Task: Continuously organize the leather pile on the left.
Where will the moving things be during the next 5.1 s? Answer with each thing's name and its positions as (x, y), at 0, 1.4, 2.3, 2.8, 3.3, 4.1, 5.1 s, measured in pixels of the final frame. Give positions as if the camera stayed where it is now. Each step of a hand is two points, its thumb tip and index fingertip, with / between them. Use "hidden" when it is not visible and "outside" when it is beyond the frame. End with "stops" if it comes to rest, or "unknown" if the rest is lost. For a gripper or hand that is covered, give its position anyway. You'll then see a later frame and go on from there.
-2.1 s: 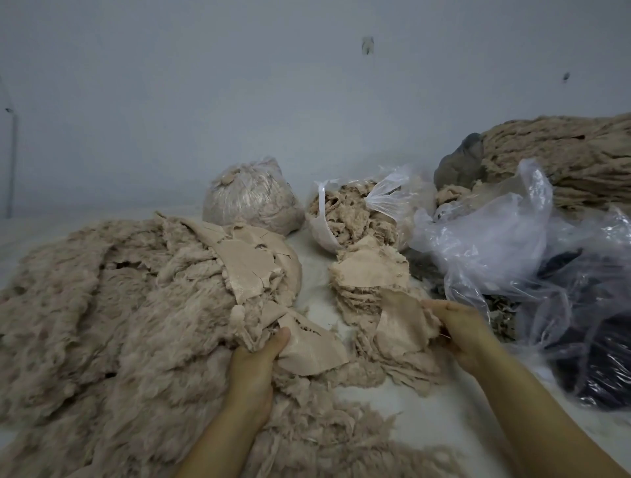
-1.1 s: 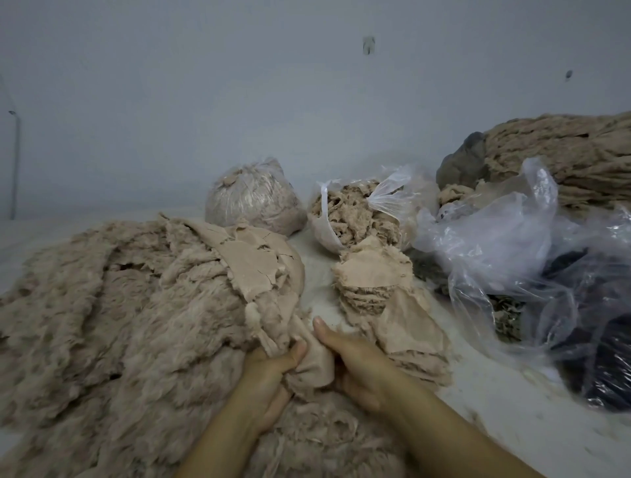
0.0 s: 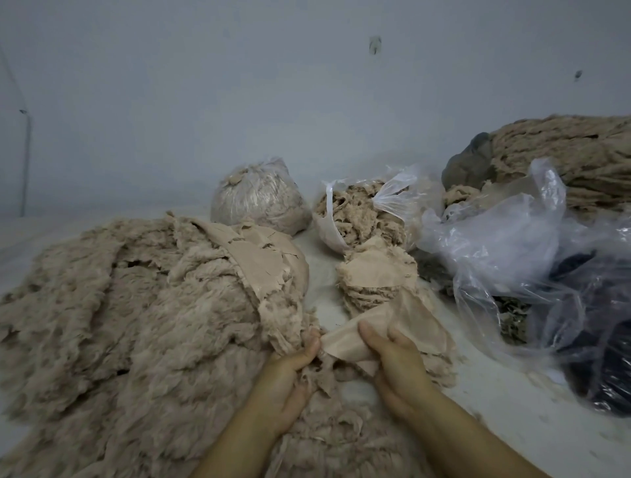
beige leather piece: (355, 340) (394, 316) (407, 319) stops
beige leather piece: hidden (333, 354) (313, 369) (313, 364) (342, 352) (335, 362) (314, 355)
left hand: (323, 345)/(334, 336) (289, 319)/(296, 348) (307, 328)/(323, 327) (280, 321)/(283, 316) (328, 342)/(331, 346) (324, 345)/(329, 335) (302, 330)/(316, 320)
right hand: (355, 324)/(351, 326) (412, 294)/(407, 296) (318, 392)/(337, 400) (321, 349)/(335, 358) (329, 370)/(329, 344) (336, 347)/(325, 343) (365, 327)/(375, 350)

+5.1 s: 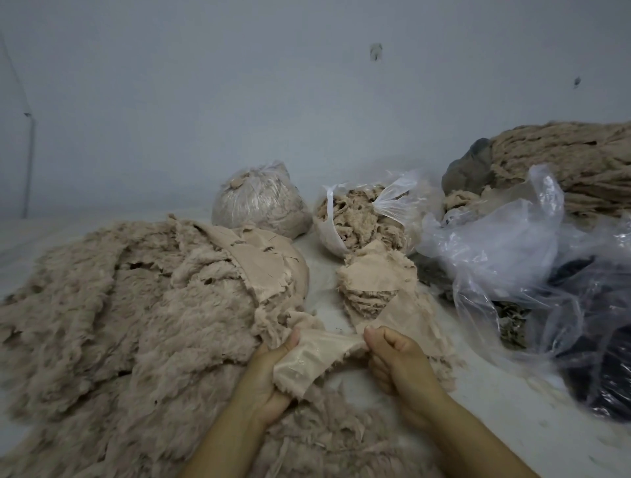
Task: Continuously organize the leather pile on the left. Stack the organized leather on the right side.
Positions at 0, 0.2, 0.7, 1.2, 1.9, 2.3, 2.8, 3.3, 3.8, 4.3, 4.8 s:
beige leather piece: (314, 358) (309, 356) (333, 389) (346, 364) (406, 319) stops
beige leather piece: hidden hidden hidden hidden (308, 344) (306, 342) (325, 344) (317, 354) (316, 357) (336, 373) (340, 375)
left hand: (302, 333)/(316, 323) (301, 330)/(317, 328) (339, 377)/(326, 327) (330, 344)/(332, 333) (287, 331)/(292, 354) (294, 325)/(297, 324) (307, 326)/(329, 336) (268, 324)/(283, 315) (280, 330)/(277, 327) (320, 342)/(330, 343) (280, 319)/(290, 325)
right hand: (365, 330)/(374, 353) (364, 332)/(374, 353) (332, 355)/(330, 371) (360, 329)/(359, 339) (328, 332)/(331, 313) (320, 338)/(329, 343) (326, 346)/(335, 321) (322, 374)/(334, 355) (338, 349)/(336, 341) (330, 351)/(327, 349) (329, 345)/(332, 360)

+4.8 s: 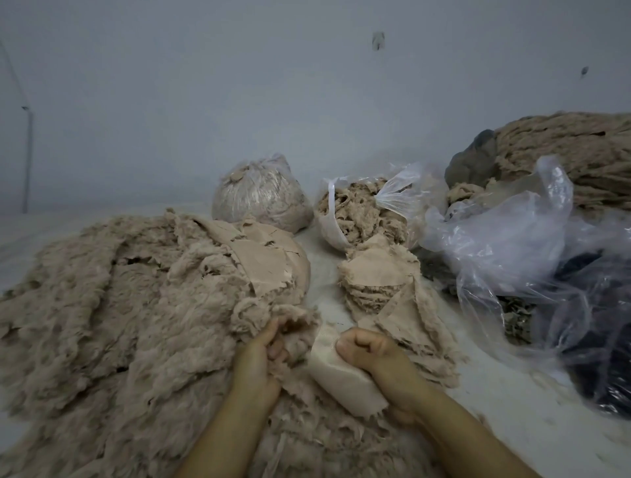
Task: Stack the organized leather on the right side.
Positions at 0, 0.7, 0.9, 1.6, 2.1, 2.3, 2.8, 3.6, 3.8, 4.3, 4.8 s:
beige leather piece: (342, 375) (323, 384) (332, 362) (405, 313) (415, 315) stops
beige leather piece: hidden hidden hidden (324, 335) (314, 332) (310, 343) (327, 366) (333, 356) (323, 360) (304, 345) (294, 339)
left hand: (280, 315)/(291, 322) (330, 335)/(333, 336) (320, 327)/(326, 329) (309, 327)/(311, 338) (292, 318)/(309, 353) (310, 325)/(326, 348) (308, 336)/(321, 330) (320, 358)/(330, 340) (308, 322)/(345, 340) (287, 323)/(293, 313) (284, 328)/(289, 318)
right hand: (331, 343)/(334, 357) (322, 336)/(318, 352) (348, 321)/(344, 337) (424, 294)/(424, 299) (319, 336)/(314, 308) (322, 332)/(320, 334) (315, 345)/(326, 357) (335, 346)/(337, 351) (332, 354)/(338, 341) (325, 366)/(328, 373) (334, 344)/(321, 345)

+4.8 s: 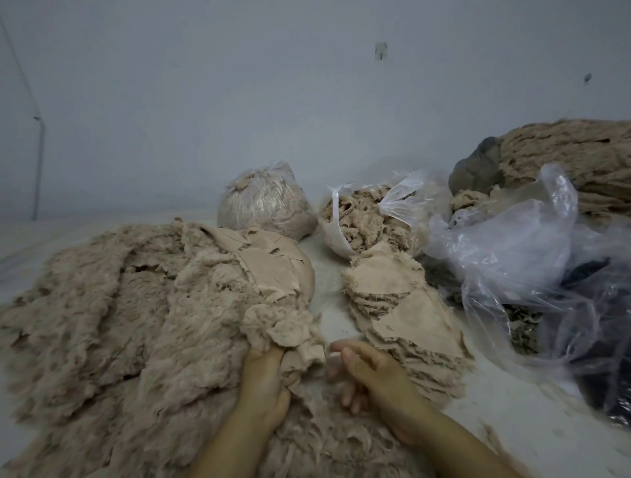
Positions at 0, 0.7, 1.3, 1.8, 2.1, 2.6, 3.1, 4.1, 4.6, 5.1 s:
beige leather piece: (299, 347) (296, 345) (328, 365) (325, 397) (327, 394) (341, 376) (304, 355) (382, 323) (416, 322) (416, 322)
left hand: (289, 335)/(293, 326) (281, 332)/(284, 332) (327, 351)/(333, 336) (319, 328)/(328, 345) (329, 348)/(333, 353) (325, 345)/(315, 342) (292, 325)/(299, 320) (312, 338)/(309, 341) (303, 327)/(325, 361) (302, 338)/(314, 367)
right hand: (338, 353)/(325, 353) (338, 383)/(343, 391) (343, 348)/(348, 362) (336, 357)/(331, 352) (348, 349)/(351, 359) (345, 347)/(344, 348) (357, 335)/(355, 380) (396, 280)/(395, 302) (387, 315)/(377, 331) (329, 326)/(335, 345)

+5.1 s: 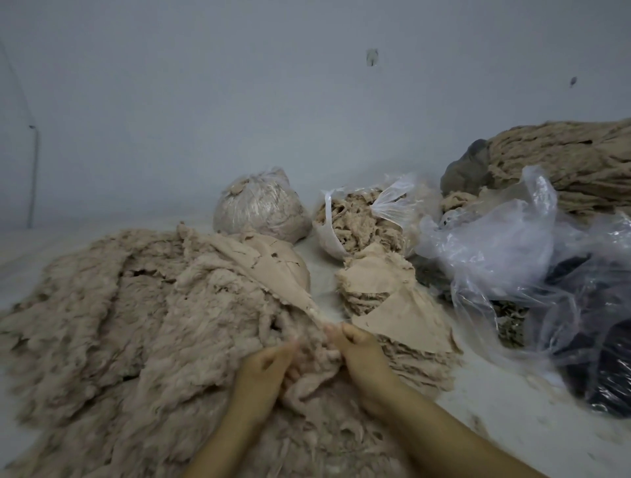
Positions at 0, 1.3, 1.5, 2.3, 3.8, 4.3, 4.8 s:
large beige fur-backed leather sheet: (248, 302) (248, 289) (226, 320) (206, 325) (226, 311) stops
beige leather piece: hidden hidden hidden (313, 371) (326, 376) (342, 366) (344, 367)
left hand: (296, 337)/(308, 365) (208, 226)/(216, 216) (161, 314)/(172, 292) (269, 350)/(264, 303) (328, 343)/(354, 374) (341, 354)/(343, 374) (338, 350)/(347, 357)
right hand: (322, 325)/(328, 343) (325, 363)/(346, 374) (298, 451)/(324, 463) (323, 349)/(342, 364) (331, 338)/(336, 354) (339, 346)/(337, 348) (338, 342)/(335, 362)

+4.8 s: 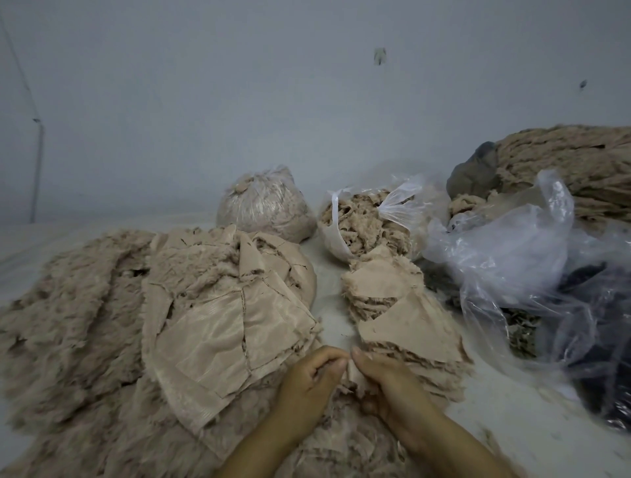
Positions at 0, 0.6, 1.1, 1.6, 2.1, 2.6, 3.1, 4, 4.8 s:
beige leather piece: (352, 375) (359, 365) (367, 367) (369, 370) (365, 377) (365, 385) (389, 327) (408, 332) (408, 332)
beige leather piece: hidden hidden hidden hidden hidden (316, 371) (315, 382) (322, 391) (337, 395)
left hand: (345, 357)/(355, 365) (314, 346)/(324, 359) (350, 358)/(347, 341) (356, 365)/(351, 384) (340, 335)/(344, 356) (306, 333)/(317, 354) (316, 342)/(322, 347) (284, 328)/(308, 336) (330, 349)/(334, 366)
right hand: (346, 349)/(342, 369) (374, 336)/(369, 342) (366, 336)/(355, 337) (384, 330)/(393, 357) (363, 338)/(350, 357) (363, 341)/(356, 358) (386, 316)/(385, 332) (332, 393)/(343, 390) (327, 380)/(344, 366)

